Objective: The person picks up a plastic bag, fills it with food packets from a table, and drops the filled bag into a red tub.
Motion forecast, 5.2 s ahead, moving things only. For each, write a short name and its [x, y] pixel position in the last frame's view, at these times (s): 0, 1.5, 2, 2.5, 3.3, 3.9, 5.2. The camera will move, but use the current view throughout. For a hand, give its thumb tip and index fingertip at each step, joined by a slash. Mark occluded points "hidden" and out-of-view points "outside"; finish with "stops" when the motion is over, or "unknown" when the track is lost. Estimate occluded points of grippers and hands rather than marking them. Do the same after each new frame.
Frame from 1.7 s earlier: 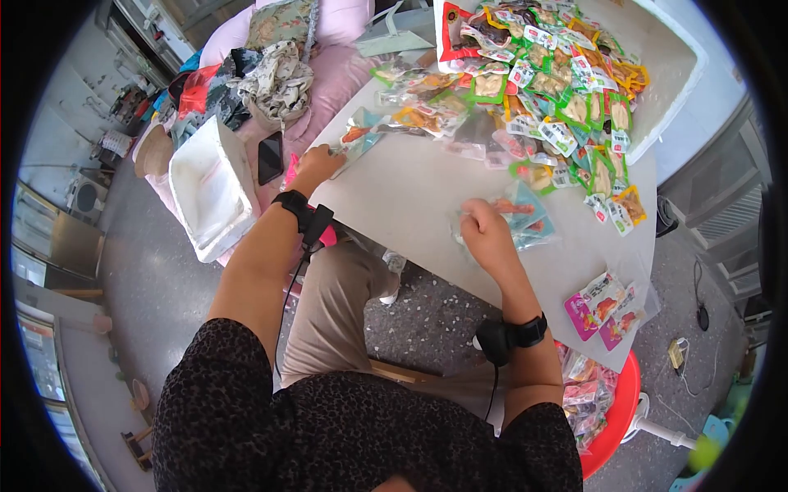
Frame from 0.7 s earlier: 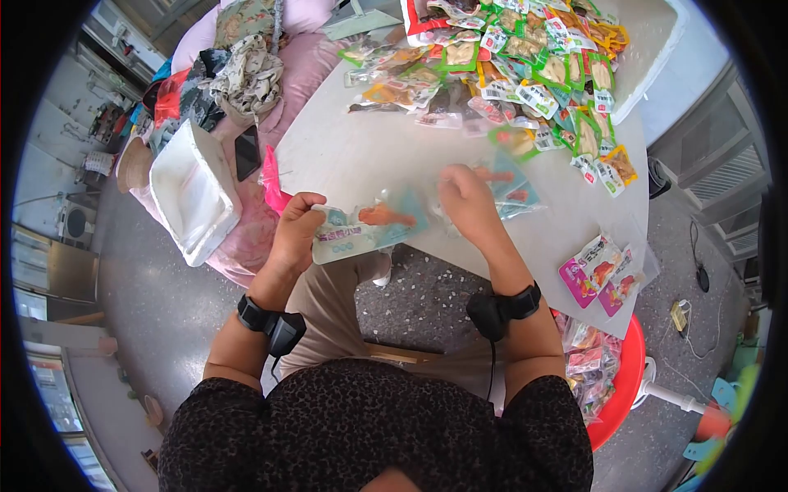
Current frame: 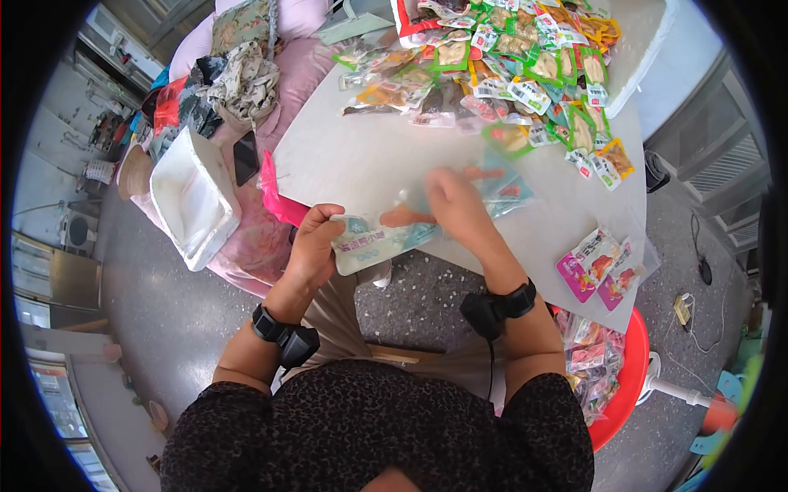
clear plastic bag with teal packets: [490, 193] [493, 192] [436, 222] [425, 234] [448, 215] [423, 228] [377, 294]
left hand: [341, 223]/[340, 211] [435, 200]/[434, 186] [405, 211]/[407, 192] [407, 216]/[403, 164] [406, 187]/[414, 162] [382, 172]/[389, 175] [360, 234]/[365, 242]
right hand: [432, 189]/[432, 180] [443, 181]/[441, 174] [449, 184]/[446, 173] [421, 197]/[424, 174] [482, 212]/[482, 213] [491, 229]/[494, 230] [395, 292]/[408, 282]

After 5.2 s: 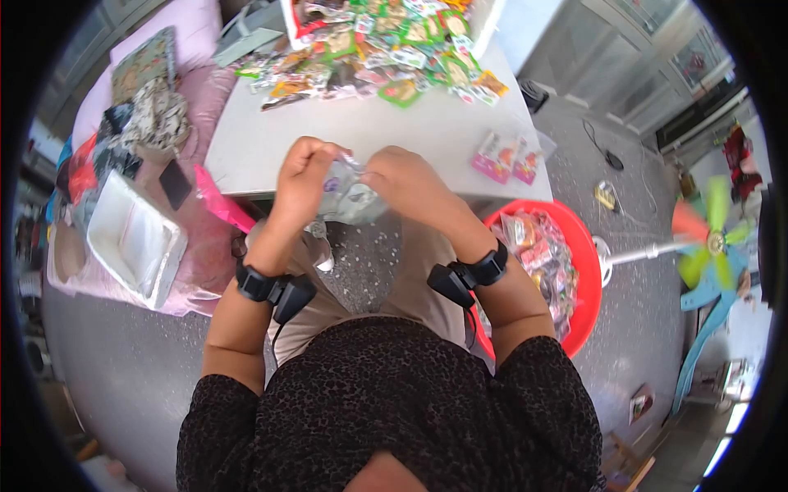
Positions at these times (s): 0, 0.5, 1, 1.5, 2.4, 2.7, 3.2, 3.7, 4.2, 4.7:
clear plastic bag with teal packets: [351, 194] [380, 263] [396, 262] [481, 243] [584, 310] [572, 308] hidden hidden hidden hidden
left hand: [328, 149]/[332, 155] [364, 255]/[367, 232] [395, 245]/[390, 244] [388, 224]/[393, 219] [324, 240]/[325, 238] [325, 243]/[325, 240] [313, 243]/[313, 239] [175, 222]/[169, 215] [150, 254]/[150, 257] [136, 231]/[140, 233]
right hand: [366, 180]/[372, 174] [388, 246]/[384, 233] [400, 271]/[408, 258] [523, 251]/[521, 255] [583, 331]/[580, 331] [555, 327]/[554, 326] [497, 218]/[497, 214] [402, 221]/[400, 212] stops

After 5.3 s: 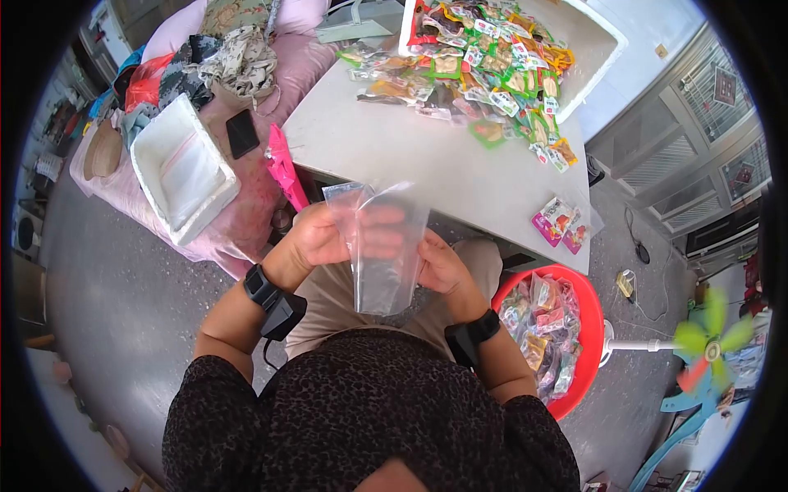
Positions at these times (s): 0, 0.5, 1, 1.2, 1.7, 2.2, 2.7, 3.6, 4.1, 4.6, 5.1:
clear plastic zip bag: [384, 248] [402, 225] [413, 221] [415, 220] [426, 216] [444, 175] [447, 153] [461, 154] [456, 162] [456, 167] [481, 162]
yellow-edged snack packet: [394, 89] [394, 89] [394, 89] [394, 89] [394, 89] [394, 89] [394, 89] [408, 89] [417, 122] [414, 160] [418, 165]
left hand: [346, 200]/[389, 197] [344, 197]/[344, 195] [423, 239]/[416, 226] [424, 242]/[418, 227] [416, 211]/[415, 203] [440, 173]/[441, 155] [435, 158]/[436, 148] [420, 92]/[418, 87] [400, 112]/[402, 110] [407, 153]/[406, 151] [421, 170]/[413, 166]
right hand: [421, 236]/[401, 230] [432, 225]/[430, 222] [432, 222]/[423, 219] [431, 221]/[424, 220] [445, 212]/[445, 208] [458, 181]/[461, 170] [462, 151]/[459, 134] [458, 141]/[459, 135] [449, 146]/[450, 144] [438, 152]/[436, 148] [444, 148]/[442, 142]

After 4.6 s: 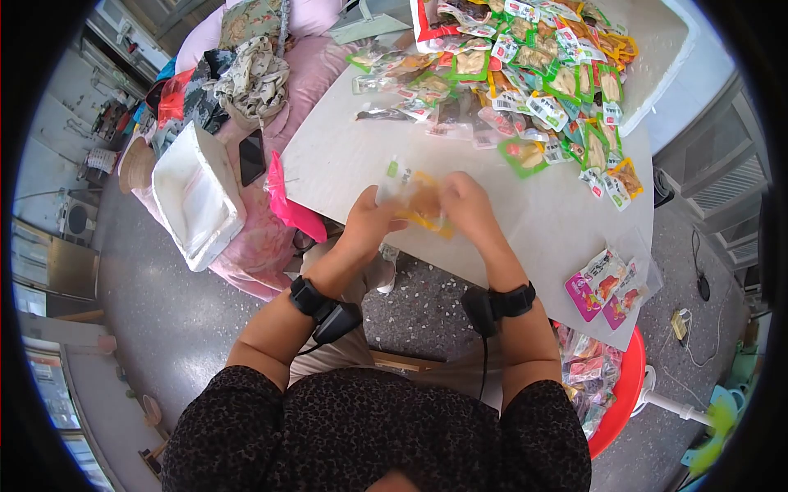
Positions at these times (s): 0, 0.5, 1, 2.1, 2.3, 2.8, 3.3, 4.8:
clear plastic zip bag: [468, 212] [491, 216] [474, 212] [488, 232] [491, 231] [495, 231] stops
yellow-edged snack packet: [416, 199] [424, 204] [421, 203] [509, 239] stops
green-edged snack packet: hidden hidden hidden hidden hidden [411, 83] [402, 144] [404, 164]
left hand: [396, 199]/[398, 194] [417, 218]/[411, 210] [410, 193]/[416, 183] [426, 179]/[427, 172] [405, 117]/[404, 108] [413, 84]/[411, 81] [372, 141]/[377, 140] [499, 113]/[509, 102]

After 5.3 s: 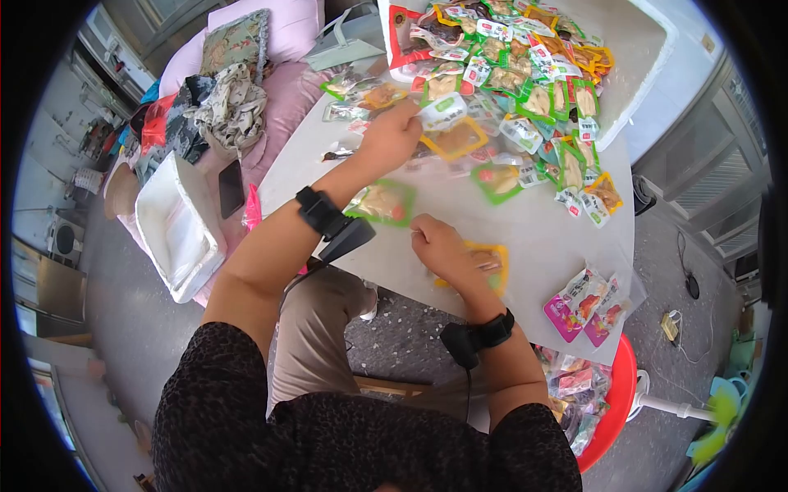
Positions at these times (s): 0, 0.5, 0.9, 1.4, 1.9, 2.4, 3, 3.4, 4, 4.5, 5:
clear plastic zip bag: [470, 261] [464, 265] [467, 265] [464, 265] [464, 264] [463, 263] [462, 261] [460, 261] [467, 258] [467, 255] [469, 242]
yellow-edged snack packet: [451, 129] [367, 208] [371, 206] [359, 241] [368, 238] [378, 244] [384, 254] [414, 245] [477, 250] [483, 255] [485, 244]
left hand: [418, 122]/[416, 122] [330, 214]/[335, 210] [342, 205]/[348, 205] [332, 246]/[340, 227] [340, 243]/[349, 225] [359, 247]/[368, 235] [374, 244]/[388, 233] [399, 235]/[408, 223] [419, 249]/[427, 240] [413, 239]/[418, 242] [394, 231]/[397, 225]
right hand: [420, 234]/[418, 227] [416, 235]/[416, 228] [416, 236]/[418, 233] [417, 233]/[416, 228] [420, 230]/[419, 215] [410, 239]/[410, 233] [405, 245]/[405, 242] [398, 251]/[400, 247] [407, 248]/[409, 244] [405, 249]/[403, 239] [416, 242]/[414, 235]

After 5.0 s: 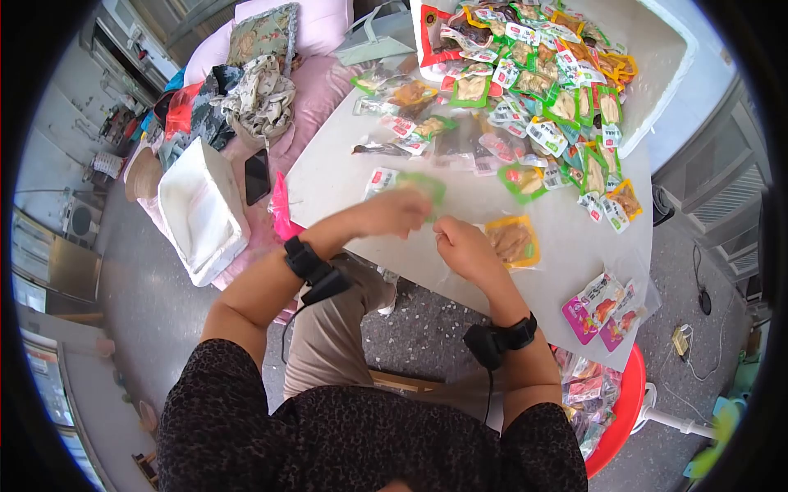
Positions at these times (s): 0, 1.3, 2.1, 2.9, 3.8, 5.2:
yellow-edged snack packet: [410, 93] [410, 93] [410, 93] [433, 96] [407, 122] [374, 229]
left hand: [423, 224]/[425, 218] [438, 101]/[420, 97] [439, 99]/[427, 98] [429, 97]/[420, 100] [383, 88]/[381, 91] [336, 217]/[329, 218]
right hand: [443, 236]/[442, 229] [437, 234]/[438, 232] [438, 234]/[442, 237] [438, 235]/[440, 234] [442, 229]/[440, 221] [446, 228]/[442, 212]

